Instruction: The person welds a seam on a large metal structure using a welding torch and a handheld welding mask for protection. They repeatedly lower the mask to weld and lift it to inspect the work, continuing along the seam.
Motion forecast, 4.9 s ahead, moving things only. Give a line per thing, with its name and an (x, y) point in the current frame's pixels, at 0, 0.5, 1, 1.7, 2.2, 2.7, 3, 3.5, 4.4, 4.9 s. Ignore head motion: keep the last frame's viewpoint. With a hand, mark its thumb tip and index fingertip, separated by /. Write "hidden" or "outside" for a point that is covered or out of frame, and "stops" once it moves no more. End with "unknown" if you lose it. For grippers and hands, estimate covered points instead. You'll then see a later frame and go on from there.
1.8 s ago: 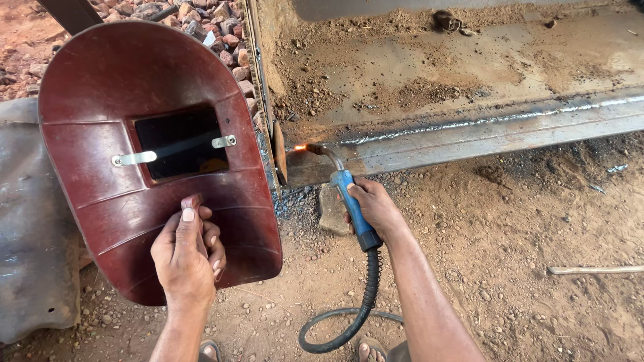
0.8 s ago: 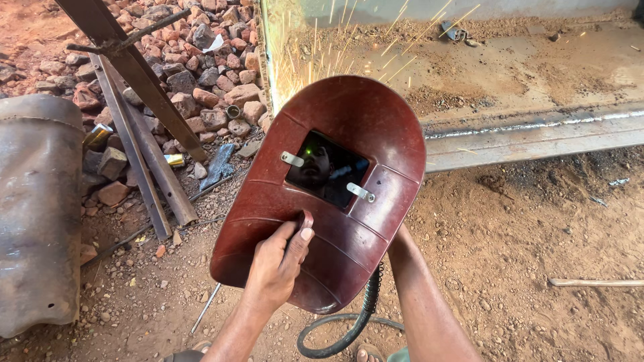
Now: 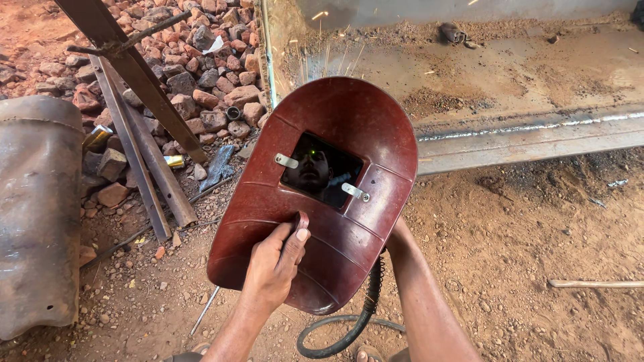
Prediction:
dark red handheld welding mask: (316, 194) (317, 194) (317, 194) (317, 194) (317, 195) (298, 186) (199, 164) (206, 169) stops
blue-handled welding torch with black hose: (375, 277) (376, 278) (376, 278) (376, 275) (378, 271) (378, 244) (377, 211) (373, 214) (391, 211) (378, 213)
left hand: (304, 231)/(308, 243) (305, 230)/(309, 243) (304, 231)/(309, 243) (304, 231)/(309, 244) (304, 231)/(309, 244) (289, 228)/(298, 237) (221, 209)/(239, 216) (222, 210)/(242, 219) stops
right hand: (352, 169)/(342, 170) (352, 168)/(342, 169) (352, 168)/(342, 168) (353, 169)/(342, 167) (352, 169)/(343, 166) (359, 188)/(353, 184) (377, 188)/(368, 189) (370, 191)/(363, 192) (392, 190)/(391, 183) (376, 190)/(369, 187)

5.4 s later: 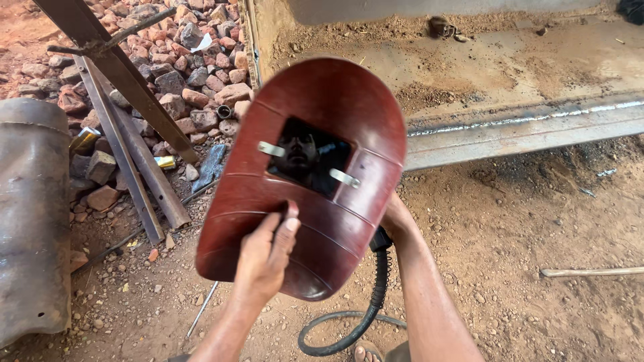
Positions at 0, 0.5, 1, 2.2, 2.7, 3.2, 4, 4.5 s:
dark red handheld welding mask: (304, 179) (313, 193) (314, 194) (315, 194) (314, 194) (305, 192) (214, 165) (283, 182)
blue-handled welding torch with black hose: (380, 239) (382, 254) (382, 254) (383, 254) (385, 249) (384, 240) (371, 209) (373, 224)
left hand: (293, 222)/(299, 217) (302, 227)/(301, 237) (301, 229)/(303, 234) (302, 230)/(303, 237) (302, 229)/(304, 239) (295, 230)/(302, 236) (228, 212)/(247, 222) (276, 225)/(286, 235)
right hand: (360, 178)/(347, 183) (361, 170)/(347, 173) (355, 160)/(342, 164) (358, 162)/(345, 166) (371, 178)/(358, 182) (370, 178)/(357, 185) (371, 186)/(369, 180) (360, 183)/(354, 195)

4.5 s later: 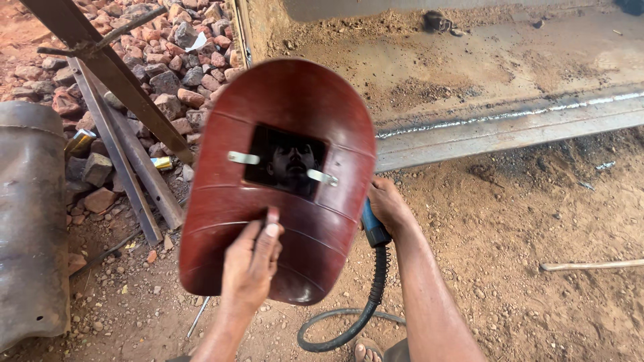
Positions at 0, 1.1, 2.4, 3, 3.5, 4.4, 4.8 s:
dark red handheld welding mask: (279, 182) (314, 196) (314, 194) (314, 196) (314, 196) (313, 195) (282, 177)
blue-handled welding torch with black hose: (371, 221) (384, 263) (383, 262) (384, 260) (387, 256) (389, 252) (383, 215)
left hand: (272, 225)/(283, 235) (303, 233)/(309, 243) (303, 232)/(309, 247) (303, 234)/(309, 247) (303, 233)/(308, 243) (301, 232)/(308, 246) (275, 222)/(287, 229)
right hand: (357, 180)/(351, 193) (358, 156)/(345, 161) (361, 156)/(347, 160) (363, 156)/(349, 159) (364, 155)/(350, 159) (377, 176)/(365, 180) (378, 175)/(367, 180)

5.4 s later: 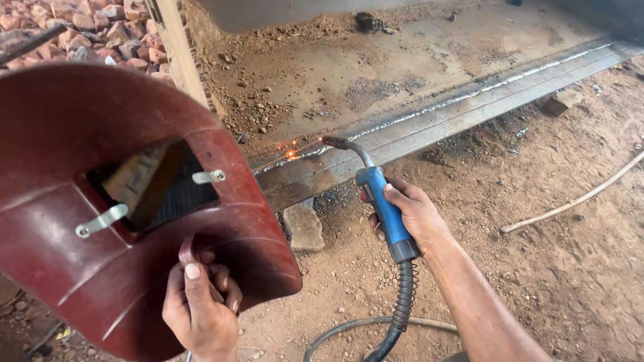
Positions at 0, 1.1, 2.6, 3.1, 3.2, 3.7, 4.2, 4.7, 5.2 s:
dark red handheld welding mask: (131, 206) (246, 184) (309, 197) (128, 192) (116, 196) (129, 195) (100, 287) outside outside
blue-handled welding torch with black hose: (387, 213) (378, 223) (396, 262) (380, 207) (384, 208) (398, 207) (389, 210) (379, 203) (348, 280)
left hand: (190, 267)/(212, 261) (250, 249)/(260, 247) (288, 252)/(293, 250) (189, 252)/(207, 238) (170, 251)/(193, 238) (175, 250)/(195, 242) (149, 316)/(167, 302) outside outside
right hand: (387, 188)/(378, 178) (361, 186)/(350, 185) (359, 169)/(352, 153) (380, 191)/(366, 173) (383, 191)/(373, 172) (401, 188)/(398, 170) (392, 191)/(388, 179) (390, 178)/(385, 180) (340, 242)/(326, 266)

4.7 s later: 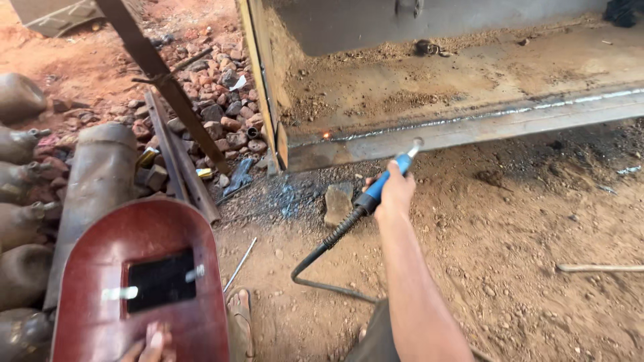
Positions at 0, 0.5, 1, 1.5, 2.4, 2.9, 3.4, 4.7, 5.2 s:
dark red handheld welding mask: (144, 292) (165, 307) (168, 278) (182, 197) (277, 202) (277, 205) (276, 205) (130, 280) (151, 291)
blue-handled welding torch with black hose: (383, 183) (338, 233) (316, 242) (312, 236) (297, 333) (299, 334) (297, 334) (349, 214) (359, 217)
left hand: (158, 333)/(164, 332) (176, 328)/(182, 331) (174, 305)/(189, 308) (192, 227)/(209, 233) (270, 230)/(279, 237) (270, 232)/(280, 241) (270, 231)/(279, 242) (146, 310)/(162, 313) (156, 307)/(170, 313)
right hand: (393, 162)/(392, 165) (335, 199)/(325, 219) (313, 206)/(305, 226) (311, 203)/(301, 224) (321, 206)/(312, 225) (320, 207)/(311, 225) (320, 207)/(311, 225) (370, 185)/(353, 198) (380, 197)/(366, 202)

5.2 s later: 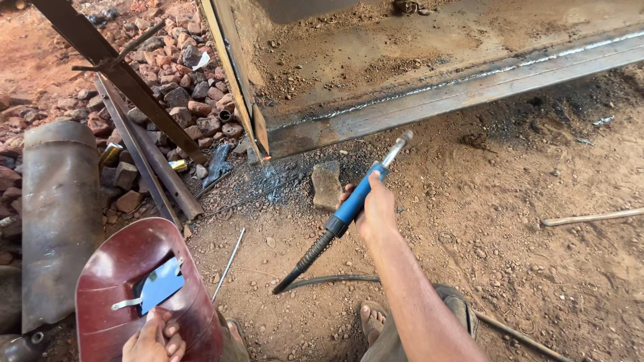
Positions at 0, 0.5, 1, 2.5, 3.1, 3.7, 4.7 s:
dark red handheld welding mask: (146, 297) (150, 293) (153, 288) (142, 137) (248, 139) (248, 146) hidden
blue-handled welding torch with black hose: (356, 199) (338, 202) (330, 204) (305, 158) (315, 244) (315, 243) hidden
left hand: (154, 313)/(170, 316) (157, 308)/(169, 309) (157, 307)/(169, 314) (160, 170)/(183, 177) (242, 175)/(252, 181) (245, 178)/(251, 190) outside
right hand: (377, 175)/(362, 182) (345, 170)/(338, 175) (325, 172)/(326, 178) (300, 136)/(293, 142) (293, 134)/(290, 139) (293, 136)/(290, 140) (106, 347)/(110, 354)

